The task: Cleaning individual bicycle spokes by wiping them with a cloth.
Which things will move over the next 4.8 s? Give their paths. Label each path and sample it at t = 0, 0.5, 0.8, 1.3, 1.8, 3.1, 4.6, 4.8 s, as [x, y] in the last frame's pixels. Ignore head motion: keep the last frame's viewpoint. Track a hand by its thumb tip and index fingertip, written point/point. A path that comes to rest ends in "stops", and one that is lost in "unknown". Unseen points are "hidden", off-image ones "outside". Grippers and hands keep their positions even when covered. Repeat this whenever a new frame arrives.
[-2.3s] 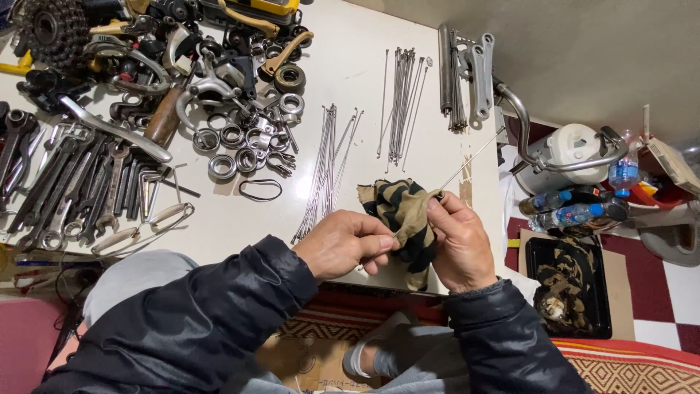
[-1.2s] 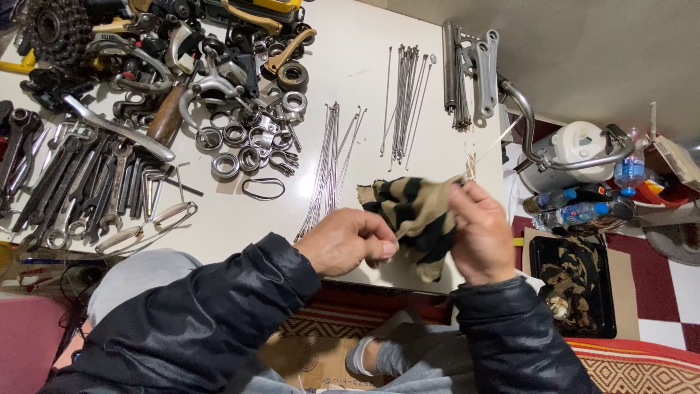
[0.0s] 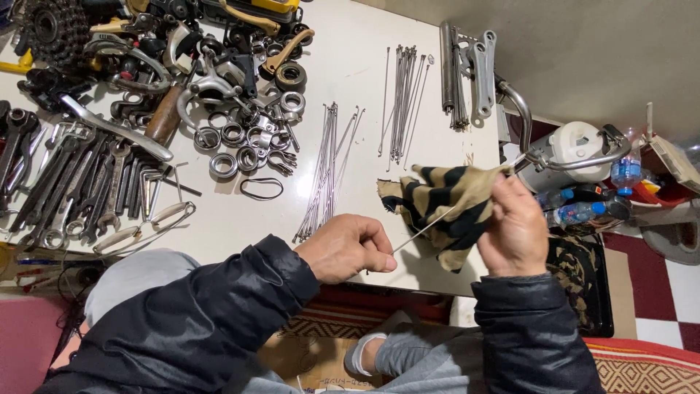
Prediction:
tan and black striped cloth: [451, 208] [409, 223] [416, 224] [432, 215] [439, 204] [438, 210] [432, 213] [431, 213]
thin metal bicycle spoke: [446, 213] [433, 192] [440, 196] [440, 211] [430, 213] [416, 255] stops
left hand: [390, 266]/[387, 257] [391, 247]/[387, 245] [392, 246]/[399, 253] [402, 255]/[402, 253] [390, 242]/[388, 243] [402, 273]/[405, 277] [405, 282]/[410, 285] [406, 285]/[403, 274]
right hand: [502, 177]/[496, 185] [424, 199]/[425, 212] [436, 188]/[439, 202] [473, 179]/[469, 189] [493, 173]/[488, 179] [491, 188]/[487, 181] [490, 189]/[481, 179] [490, 188]/[480, 178]

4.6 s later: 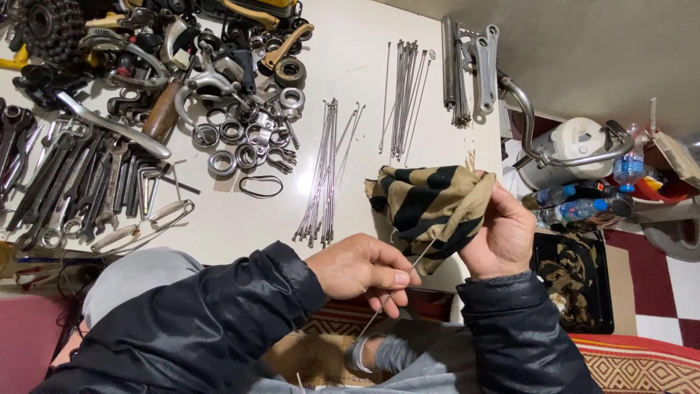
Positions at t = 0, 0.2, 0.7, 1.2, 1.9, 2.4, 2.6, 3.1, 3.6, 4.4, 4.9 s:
tan and black striped cloth: [432, 210] [431, 210] [428, 211] [428, 212] [428, 212] [426, 214] [425, 206] [423, 217] [404, 224] [393, 226] [436, 194]
thin metal bicycle spoke: [420, 257] [419, 255] [419, 259] [416, 258] [412, 258] [412, 260] [406, 250] [397, 203] [395, 191] [384, 180] [400, 206]
left hand: [405, 280]/[411, 283] [406, 283]/[403, 272] [406, 282]/[415, 284] [406, 285]/[399, 281] [405, 287]/[394, 279] [403, 285]/[402, 280] [402, 275]/[398, 269] [401, 236]/[399, 229] [393, 224]/[392, 219] [383, 213]/[380, 207] [395, 226]/[398, 221]
right hand: [491, 187]/[482, 177] [491, 186]/[481, 175] [485, 188]/[477, 178] [485, 189]/[477, 179] [482, 190]/[477, 180] [482, 190]/[476, 180] [475, 188]/[466, 178] [459, 189]/[442, 181] [455, 190]/[422, 199] [397, 235]/[407, 232] [498, 184]/[485, 181]

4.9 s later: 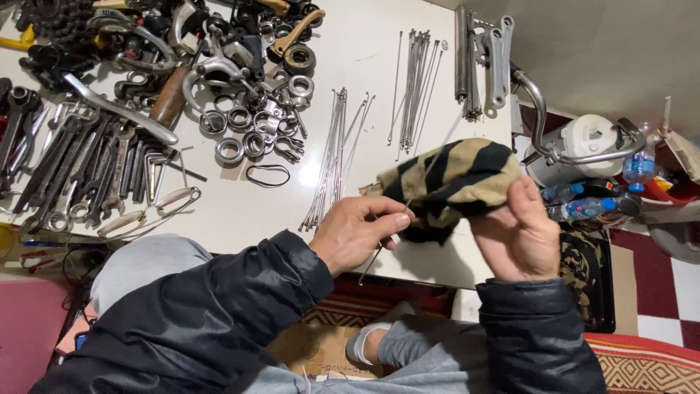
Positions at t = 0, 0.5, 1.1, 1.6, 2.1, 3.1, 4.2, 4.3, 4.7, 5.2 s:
tan and black striped cloth: [451, 186] [443, 179] [444, 194] [446, 201] [450, 204] [442, 209] [437, 208] [432, 214] [437, 211] [429, 214]
thin metal bicycle spoke: [413, 197] [430, 233] [435, 249] [433, 247] [429, 249] [422, 249] [422, 245] [420, 241] [420, 247] [427, 228]
left hand: [407, 218]/[410, 213] [411, 252]/[426, 254] [417, 272]/[421, 275] [416, 275]/[429, 277] [412, 272]/[410, 268] [411, 273]/[402, 264] [410, 258]/[422, 259] [408, 251]/[423, 252] [411, 261]/[417, 260] [402, 252]/[409, 252]
right hand: [516, 178]/[502, 174] [497, 178]/[494, 162] [502, 181]/[487, 148] [508, 182]/[487, 155] [502, 184]/[486, 168] [490, 188]/[480, 180] [480, 181]/[469, 180] [467, 190]/[455, 188] [484, 188]/[479, 190] [464, 187]/[461, 190]

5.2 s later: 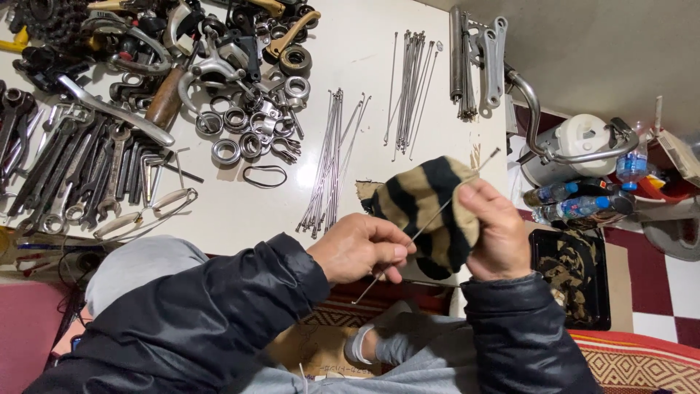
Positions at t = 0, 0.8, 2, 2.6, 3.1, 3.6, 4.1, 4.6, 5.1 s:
tan and black striped cloth: [427, 212] [415, 219] [528, 211] [531, 210] [519, 210] [535, 206] [540, 225] [514, 216] [518, 212]
thin metal bicycle spoke: [425, 227] [411, 210] [400, 76] hidden hidden hidden hidden hidden hidden
thin metal bicycle spoke: hidden hidden hidden hidden hidden hidden hidden [323, 163] [357, 161]
bunch of metal spokes: [411, 91] [411, 91] [411, 91] [415, 61] [423, 61] [443, 74] stops
left hand: [401, 251]/[408, 250] [405, 236]/[400, 233] [401, 77]/[381, 73] [411, 74]/[398, 71] [420, 67]/[404, 67] [382, 93]/[365, 96] [345, 205]/[313, 202] [309, 190]/[303, 192] [353, 212]/[355, 209]
right hand: [462, 185]/[459, 188] [425, 210]/[427, 207] [610, 203]/[587, 192] [598, 205]/[580, 197] [580, 201]/[563, 197] [610, 188]/[587, 179] [627, 186]/[612, 186] [599, 178]/[580, 166] [591, 173]/[582, 159]

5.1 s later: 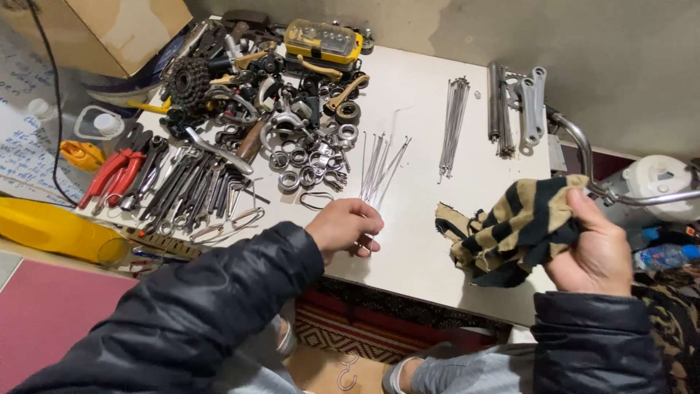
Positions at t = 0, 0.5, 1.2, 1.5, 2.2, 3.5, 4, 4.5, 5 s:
tan and black striped cloth: [516, 230] [456, 242] [504, 217] [463, 231] [480, 219] [506, 217] [494, 220] [499, 216] [502, 216]
thin metal bicycle spoke: [377, 188] [469, 209] [492, 222] [478, 210] [484, 206] [483, 236] [479, 232] [475, 240] [480, 233]
left hand: [375, 226]/[377, 225] [442, 243]/[444, 236] [431, 265]/[432, 262] [430, 248]/[438, 250] [426, 241]/[427, 243] [433, 271]/[432, 277] [436, 265]/[442, 270] [431, 270]/[443, 279] [442, 268]/[444, 266]
right hand: [574, 194]/[565, 183] [469, 219]/[463, 223] [553, 177]/[549, 182] [485, 209]/[484, 217] [516, 193]/[506, 193] [562, 188]/[556, 183] [539, 185]/[537, 193] [542, 192]/[542, 184] [555, 193]/[558, 188]

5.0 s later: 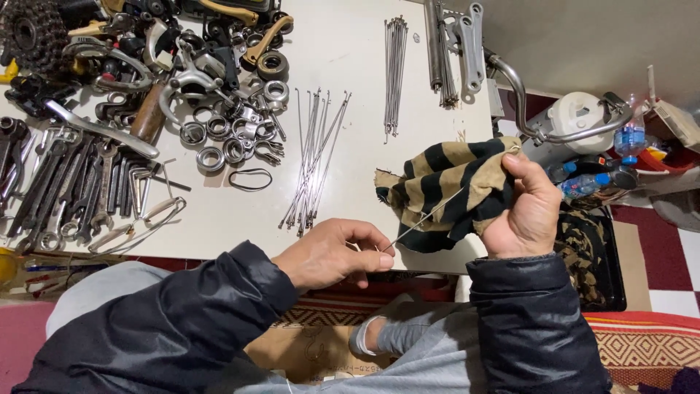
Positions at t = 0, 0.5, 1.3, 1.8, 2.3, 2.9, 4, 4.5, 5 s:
tan and black striped cloth: [451, 190] [451, 193] [447, 192] [446, 195] [448, 194] [416, 205] [441, 193] [394, 217] [401, 214]
thin metal bicycle spoke: [429, 214] [427, 221] [422, 222] [423, 220] [422, 223] [406, 213] [419, 217] [412, 184] [408, 192]
left hand: [389, 260]/[391, 255] [384, 260]/[390, 262] [381, 258]/[388, 261] [379, 259]/[383, 256] [378, 261]/[383, 264] [376, 251]/[380, 251] [378, 255]/[389, 260] [378, 230]/[377, 225] [381, 230]/[390, 233]
right hand: [508, 161]/[510, 155] [508, 163]/[510, 153] [499, 160]/[502, 152] [503, 162]/[507, 163] [509, 161]/[507, 152] [440, 173]/[439, 175] [487, 150]/[487, 159] [398, 198]/[405, 204] [409, 192]/[412, 200]

